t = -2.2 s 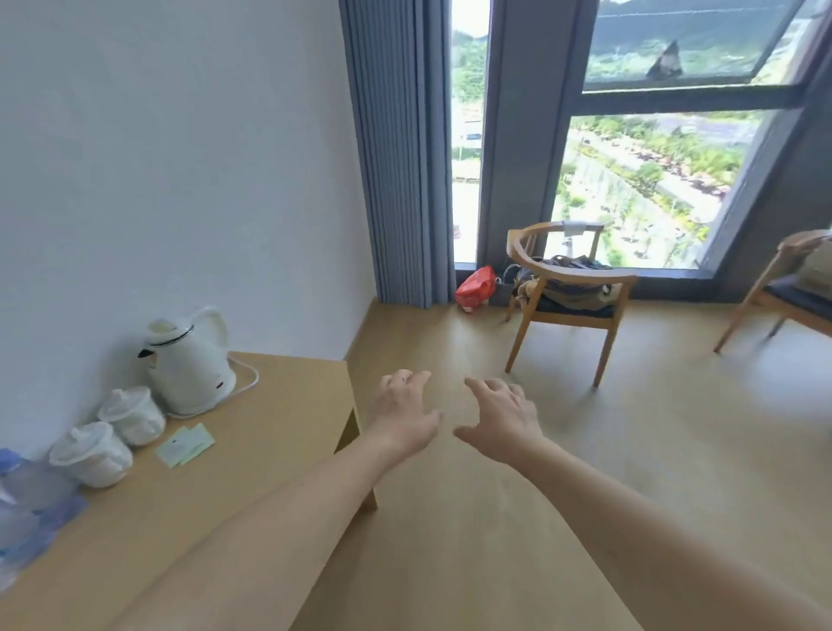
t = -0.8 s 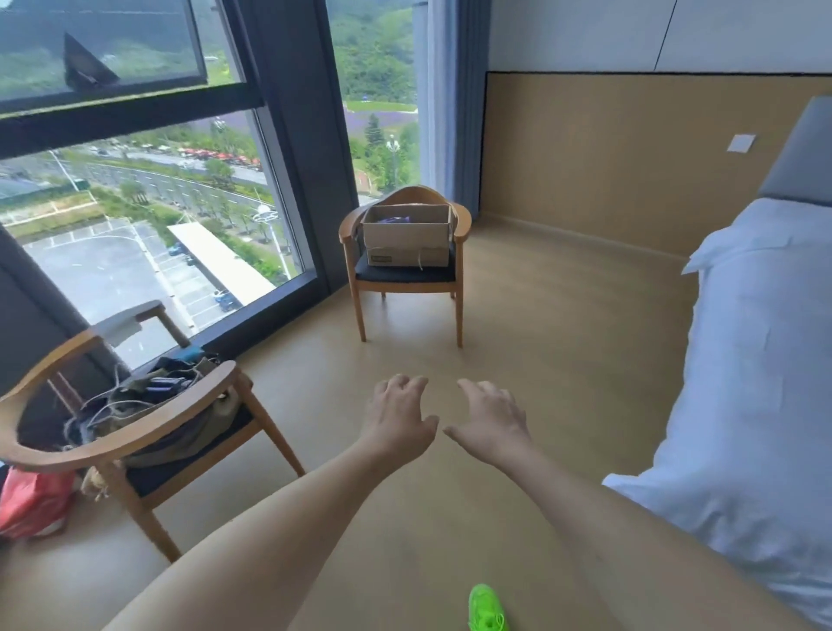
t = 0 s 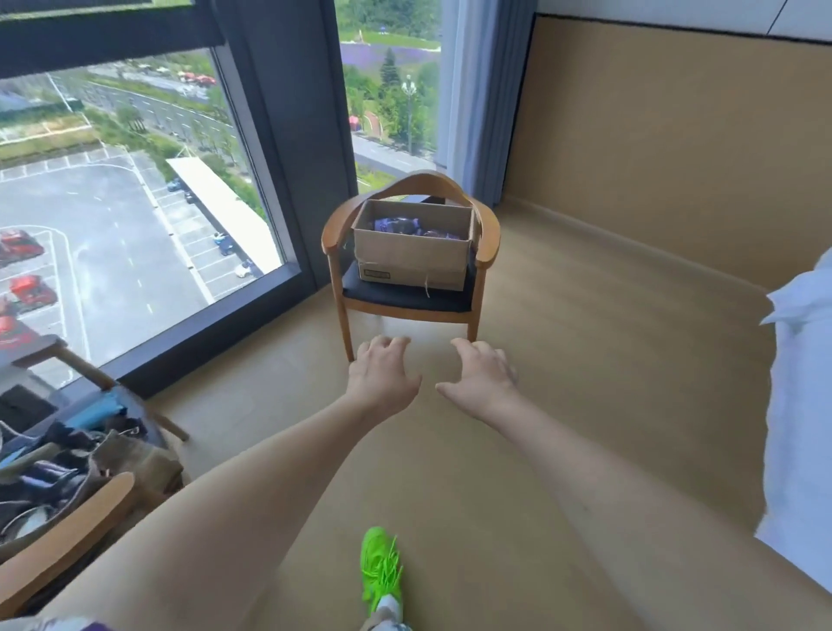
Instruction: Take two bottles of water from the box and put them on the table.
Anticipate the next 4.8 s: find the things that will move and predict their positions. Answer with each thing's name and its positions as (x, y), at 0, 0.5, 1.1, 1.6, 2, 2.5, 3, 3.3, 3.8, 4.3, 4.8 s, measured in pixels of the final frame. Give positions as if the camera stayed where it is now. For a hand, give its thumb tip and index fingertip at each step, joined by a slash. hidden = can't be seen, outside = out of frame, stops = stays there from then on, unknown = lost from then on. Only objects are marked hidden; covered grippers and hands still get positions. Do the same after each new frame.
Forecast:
Ganten water bottle with pink picture on label: (397, 225) (397, 225) (397, 225) (397, 225) (397, 225) (395, 227) (395, 227) (394, 225) (399, 193) (425, 144) (487, 127)
Ganten water bottle with blue label: hidden hidden hidden (444, 248) (444, 248) (443, 249) (444, 249) (441, 246) (439, 199) (462, 138) (523, 142)
left hand: (418, 371)/(403, 334) (393, 250)/(389, 232) (404, 195)/(397, 188) (407, 203)/(402, 197) (400, 220)/(402, 209) (395, 232)/(402, 224) (395, 229)/(404, 222) (396, 224)/(404, 220) (412, 182)/(409, 187) (437, 118)/(433, 138) (501, 112)/(498, 122)
right hand: (435, 381)/(453, 339) (406, 258)/(425, 239) (419, 204)/(429, 195) (421, 214)/(428, 208) (432, 236)/(434, 230) (438, 245)/(436, 237) (439, 245)/(438, 236) (442, 241)/(439, 234) (430, 186)/(442, 189) (458, 109)/(457, 129) (510, 117)/(522, 129)

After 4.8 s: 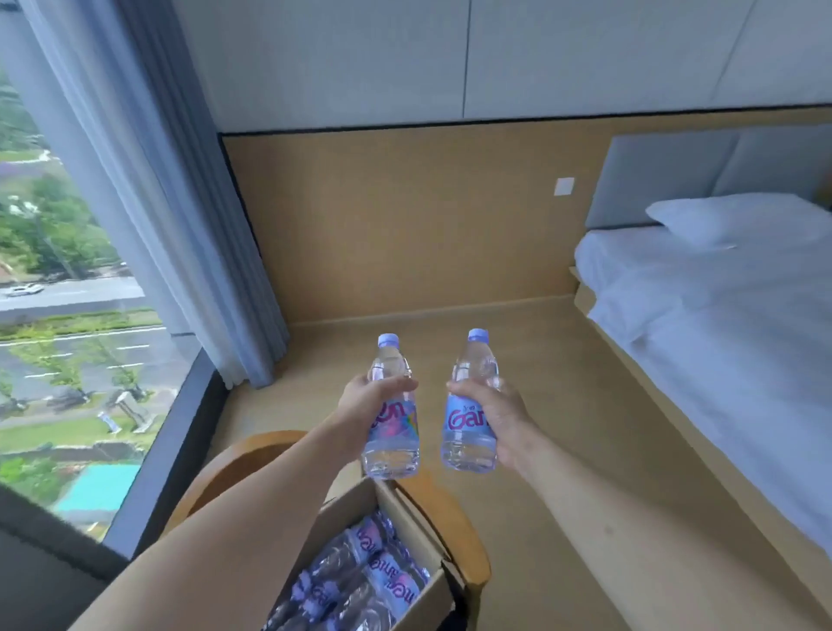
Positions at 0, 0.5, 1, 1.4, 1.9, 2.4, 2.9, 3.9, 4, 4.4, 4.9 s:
Ganten water bottle with pink picture on label: (390, 409) (696, 502) outside hidden hidden hidden hidden hidden hidden hidden hidden
Ganten water bottle with blue label: (472, 403) outside hidden hidden hidden hidden hidden hidden hidden hidden hidden
left hand: (420, 387)/(400, 387) (766, 520)/(725, 489) unknown
right hand: (445, 389)/(460, 387) (817, 542)/outside unknown

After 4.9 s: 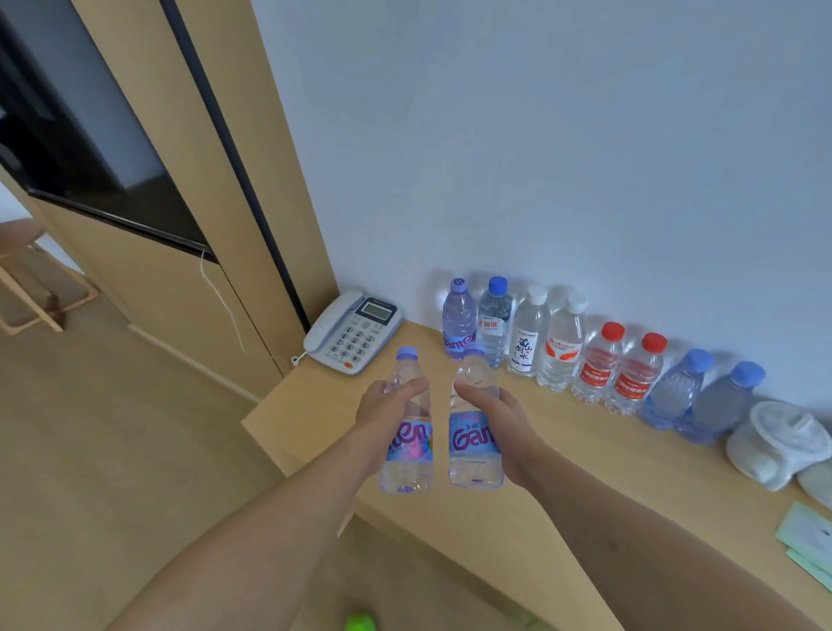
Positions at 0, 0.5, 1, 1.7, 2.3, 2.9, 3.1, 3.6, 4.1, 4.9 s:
Ganten water bottle with pink picture on label: (407, 423) (395, 351) (407, 321) (423, 302) (421, 300) (420, 301) (421, 299) (421, 295) (423, 291) hidden
Ganten water bottle with blue label: (476, 420) (440, 360) (423, 348) (412, 335) (412, 332) (411, 330) (411, 327) (408, 320) (403, 320) (396, 327)
left hand: (431, 383)/(412, 392) (414, 338)/(402, 325) (422, 316)/(412, 298) (435, 301)/(423, 286) (418, 293)/(419, 281) (428, 294)/(421, 284) (431, 291)/(420, 282) (425, 288)/(422, 278) (425, 288)/(423, 277) (447, 286)/(458, 273)
right hand: (453, 388)/(466, 396) (429, 336)/(446, 339) (409, 352)/(441, 335) (399, 350)/(424, 323) (405, 344)/(424, 321) (406, 343)/(420, 321) (407, 342)/(419, 322) (403, 330)/(420, 313) (397, 330)/(417, 312) (440, 340)/(479, 311)

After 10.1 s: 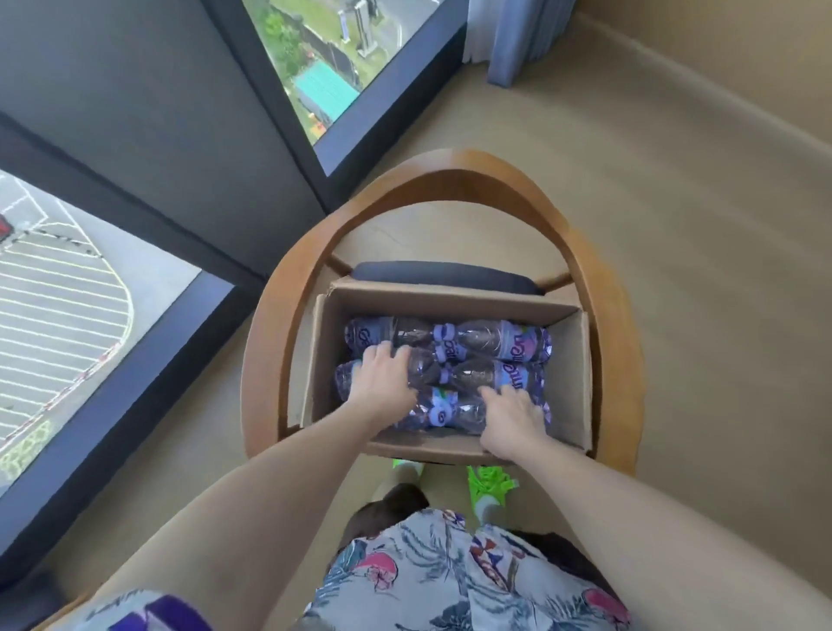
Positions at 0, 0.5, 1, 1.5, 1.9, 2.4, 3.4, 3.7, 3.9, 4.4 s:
Ganten water bottle with blue label: (387, 373) (392, 366) (402, 382) (450, 293) (593, 227) outside hidden hidden hidden hidden
Ganten water bottle with blue label: (494, 415) (493, 412) (489, 395) (536, 332) (696, 302) outside hidden hidden hidden hidden
left hand: (411, 393)/(403, 355) (389, 387)/(391, 352) (394, 412)/(394, 366) (464, 309)/(455, 276) (708, 208)/(624, 202) outside unknown
right hand: (488, 431)/(483, 393) (492, 419)/(475, 393) (478, 417)/(485, 367) (548, 322)/(535, 288) (695, 243)/(700, 252) outside unknown

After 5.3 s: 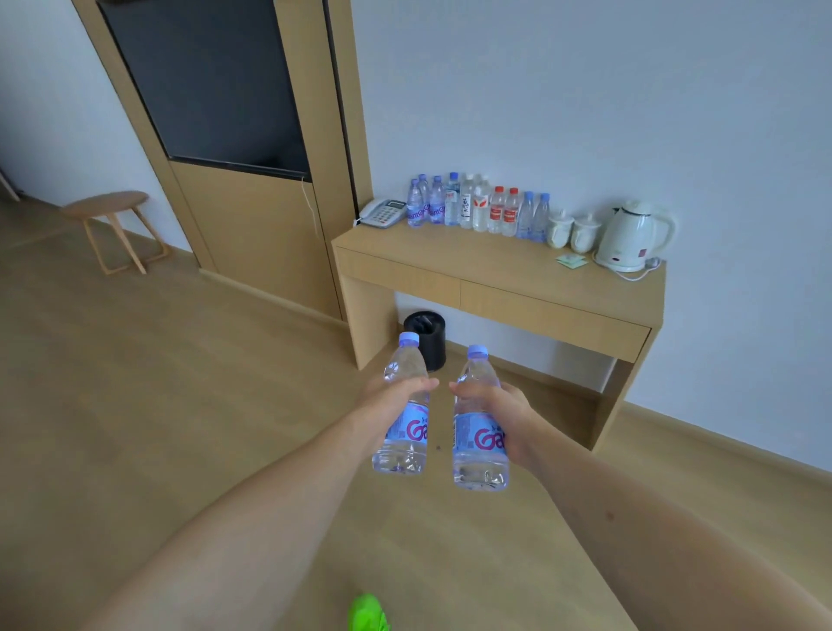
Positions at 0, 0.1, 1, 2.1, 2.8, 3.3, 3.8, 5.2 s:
Ganten water bottle with blue label: (403, 406) (401, 379) (390, 252) (418, 204) (433, 207) (430, 202) stops
Ganten water bottle with blue label: (480, 422) (474, 394) (435, 256) (442, 205) (450, 208) (446, 201) stops
left hand: (442, 385)/(423, 388) (436, 359)/(419, 365) (409, 240)/(403, 249) (430, 191)/(426, 199) (438, 206)/(438, 202) (430, 203)/(435, 199) (427, 192)/(432, 190) (430, 190)/(435, 186)
right hand: (449, 391)/(465, 392) (446, 365)/(460, 370) (420, 238)/(430, 246) (437, 187)/(442, 202) (446, 194)/(455, 201) (438, 196)/(448, 195) stops

